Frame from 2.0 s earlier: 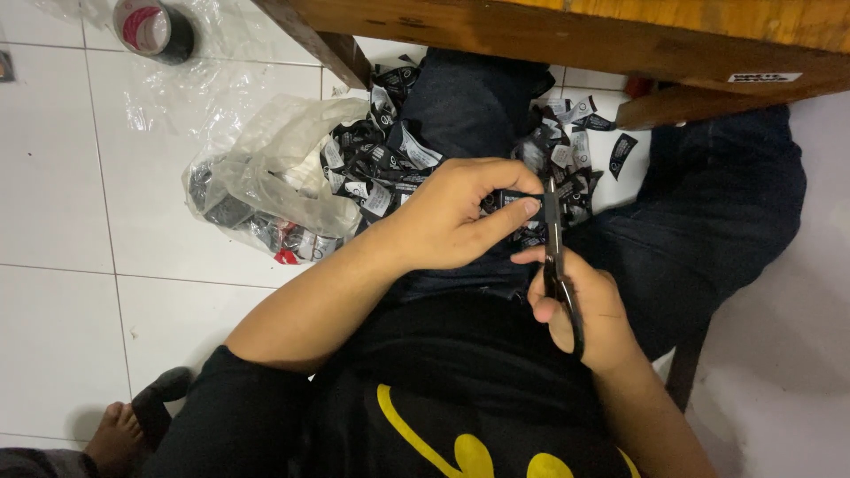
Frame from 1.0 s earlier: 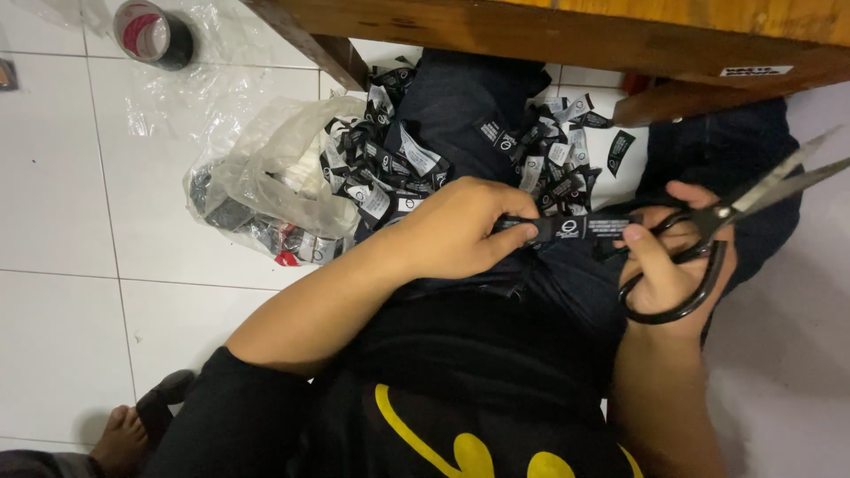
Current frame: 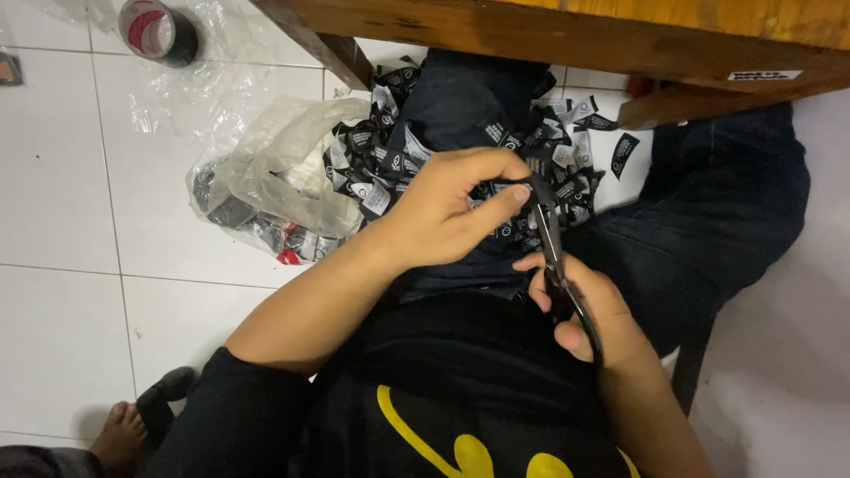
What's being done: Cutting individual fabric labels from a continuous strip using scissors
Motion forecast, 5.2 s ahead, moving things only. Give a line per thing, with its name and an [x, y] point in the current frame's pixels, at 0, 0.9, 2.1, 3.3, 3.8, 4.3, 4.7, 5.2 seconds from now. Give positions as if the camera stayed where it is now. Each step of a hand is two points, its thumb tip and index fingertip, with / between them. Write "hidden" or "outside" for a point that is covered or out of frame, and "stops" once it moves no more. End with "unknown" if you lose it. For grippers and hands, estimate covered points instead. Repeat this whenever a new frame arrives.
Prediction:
black-handled scissors: [556, 272] [556, 272] [645, 233] [564, 272] [559, 266] [556, 269] [618, 233] [716, 226]
black printed fabric label strip: [515, 190] [516, 202] [537, 236] [528, 186] [523, 199] [511, 202] [530, 234] [553, 225]
left hand: [521, 189]/[527, 202] [523, 204]/[531, 212] [534, 242]/[541, 238] [513, 197]/[549, 169] [517, 210]/[552, 180] [514, 212]/[553, 178] [525, 245]/[569, 158] [522, 235]/[528, 226]
right hand: [563, 346]/[519, 259] [559, 343]/[515, 257] [565, 247]/[607, 210] [554, 339]/[527, 256] [537, 321]/[525, 251] [521, 311]/[520, 257] [551, 249]/[586, 208] [639, 235]/[684, 196]

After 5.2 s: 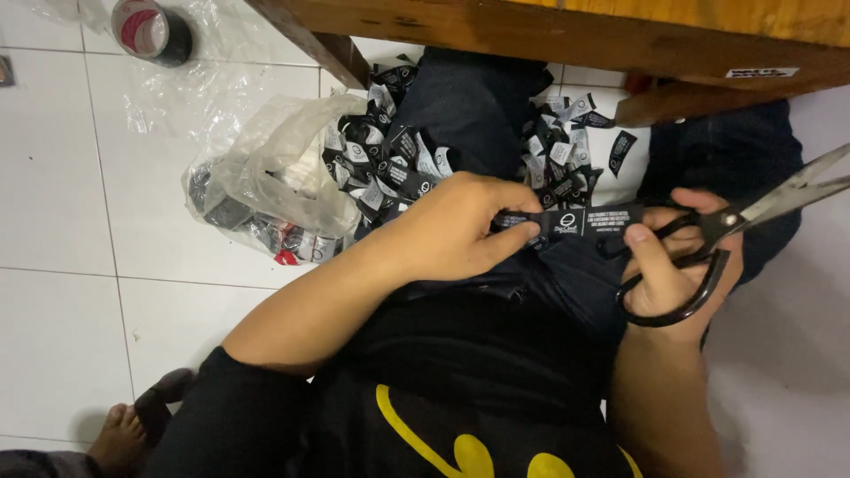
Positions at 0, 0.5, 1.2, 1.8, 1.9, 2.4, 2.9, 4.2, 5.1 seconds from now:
black-handled scissors: [719, 224] [577, 269] [561, 268] [556, 265] [556, 265] [606, 236] [695, 231] [561, 269] [555, 263]
black printed fabric label strip: [555, 223] [519, 176] [520, 199] [511, 208] [508, 209] [523, 231] [555, 231] [520, 205] [510, 209]
left hand: [524, 233]/[529, 224] [509, 188]/[535, 169] [517, 209]/[552, 179] [517, 219]/[552, 188] [515, 220]/[551, 187] [520, 244]/[566, 185] [516, 246]/[569, 202] [500, 226]/[556, 182] [503, 229]/[558, 182]
right hand: [641, 234]/[686, 195] [554, 329]/[543, 254] [543, 325]/[529, 255] [527, 311]/[524, 254] [523, 306]/[524, 254] [552, 252]/[568, 218] [624, 237]/[662, 214] [523, 317]/[531, 264] [522, 295]/[527, 260]

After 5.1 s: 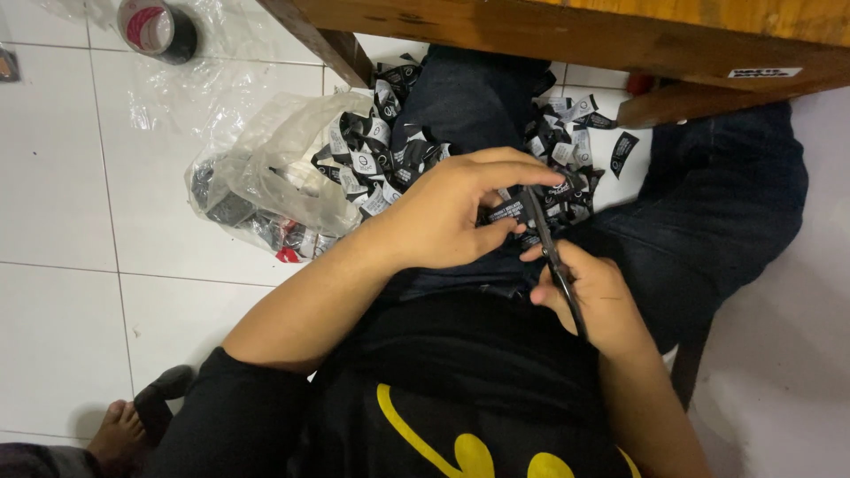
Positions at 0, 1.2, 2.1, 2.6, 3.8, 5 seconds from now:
black-handled scissors: [554, 263] [696, 225] [547, 278] [543, 273] [621, 233] [556, 279]
black printed fabric label strip: [510, 208] [562, 232] [516, 208] [508, 211] [525, 235] [523, 192]
left hand: [502, 228]/[558, 181] [489, 250]/[555, 252] [493, 228]/[553, 199] [495, 230]/[555, 197] [500, 250]/[561, 200] [500, 216]/[553, 183]
right hand: [521, 294]/[526, 259] [617, 232]/[665, 207] [524, 365]/[518, 272] [509, 327]/[515, 271] [554, 245]/[588, 223] [531, 366]/[529, 278]

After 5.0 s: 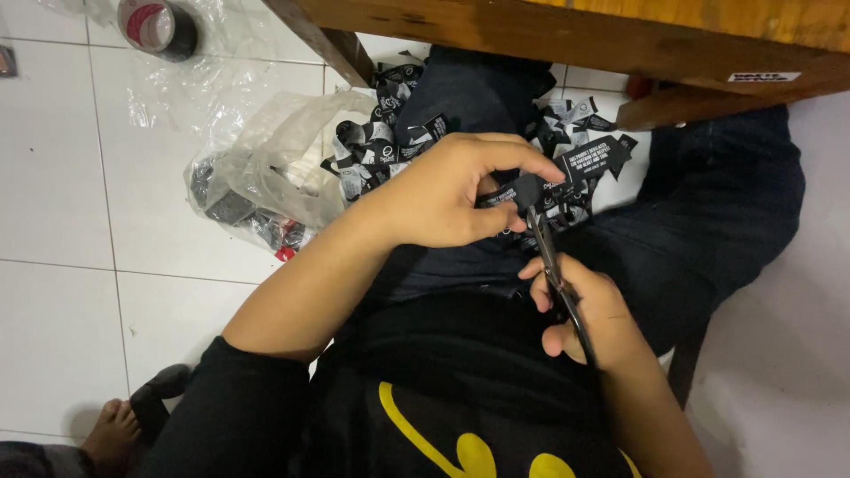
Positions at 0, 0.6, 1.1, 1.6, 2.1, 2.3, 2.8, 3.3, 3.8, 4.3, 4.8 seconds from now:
black-handled scissors: [555, 279] [551, 271] [570, 266] [603, 243] [604, 240] [606, 236] [605, 234] [688, 211] [556, 281] [543, 276] [541, 271]
black printed fabric label strip: [523, 191] [510, 207] [502, 218] [515, 245] [517, 244] [521, 247] [524, 248] [555, 238] [521, 206] [513, 211] [497, 217]
left hand: [500, 216]/[553, 183] [505, 229]/[557, 194] [504, 246]/[564, 173] [498, 270]/[578, 198] [497, 261]/[584, 163] [509, 263]/[592, 174] [510, 263]/[591, 174] [501, 267]/[567, 250] [487, 228]/[558, 196] [495, 238]/[554, 203] [494, 241]/[553, 199]
right hand: [530, 365]/[528, 277] [527, 326]/[520, 264] [546, 332]/[534, 261] [548, 258]/[565, 229] [537, 261]/[569, 231] [545, 253]/[570, 226] [544, 260]/[567, 235] [621, 231]/[654, 198] [557, 355]/[527, 278] [525, 354]/[513, 272] [507, 324]/[514, 278]

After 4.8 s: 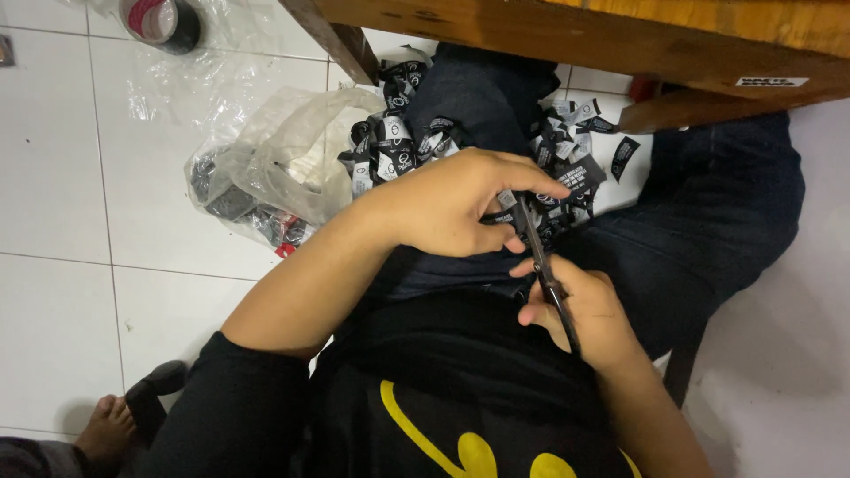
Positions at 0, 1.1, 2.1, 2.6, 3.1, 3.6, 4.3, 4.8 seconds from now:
black-handled scissors: [545, 270] [734, 234] [557, 279] [556, 276] [598, 269] [671, 248] [613, 267] [563, 277]
black printed fabric label strip: [505, 214] [575, 242] [528, 215] [521, 216] [508, 232] [543, 236] [532, 203] [535, 213]
left hand: [500, 238]/[561, 197] [512, 265]/[595, 237] [507, 237]/[569, 200] [509, 239]/[567, 199] [504, 245]/[582, 191] [507, 257]/[573, 214] [514, 231]/[580, 183] [505, 239]/[575, 194]
right hand: [509, 321]/[516, 276] [658, 232]/[710, 213] [546, 367]/[521, 271] [544, 353]/[522, 273] [557, 325]/[565, 256] [586, 245]/[634, 237] [614, 261]/[574, 267] [549, 363]/[532, 276]

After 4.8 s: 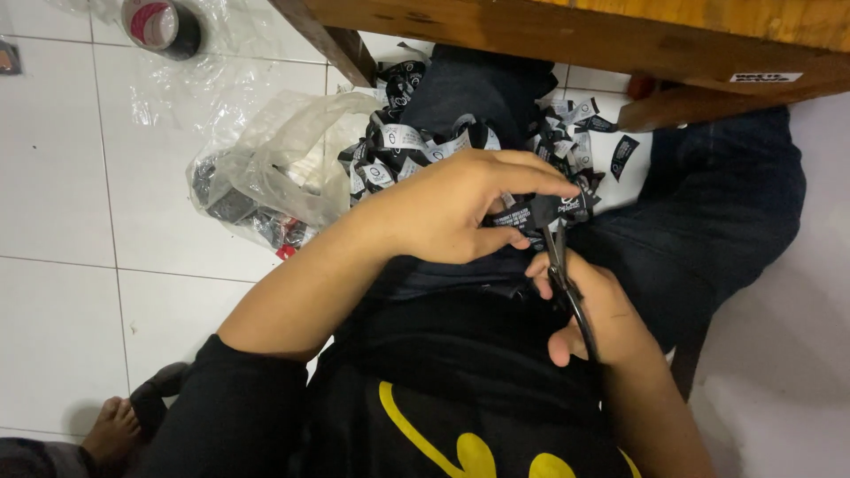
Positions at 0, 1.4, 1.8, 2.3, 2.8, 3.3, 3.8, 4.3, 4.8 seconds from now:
black-handled scissors: [560, 276] [632, 254] [725, 227] [596, 280] [567, 278] [563, 272] [618, 256] [701, 240] [668, 253]
black printed fabric label strip: [529, 212] [533, 247] [567, 237] [523, 199] [531, 217] [525, 223] [529, 236] [554, 243] [540, 220]
left hand: [500, 239]/[569, 193] [514, 266]/[600, 199] [507, 272]/[573, 255] [499, 238]/[570, 172] [502, 248]/[578, 188] [504, 252]/[579, 188] [502, 258]/[594, 195] [522, 271]/[593, 242] [496, 248]/[593, 198]
right hand: [547, 363]/[530, 276] [560, 258]/[596, 242] [642, 223]/[693, 208] [588, 357]/[560, 271] [565, 364]/[534, 273] [533, 338]/[535, 277] [559, 273]/[588, 246] [619, 240]/[668, 223] [642, 284]/[631, 241]

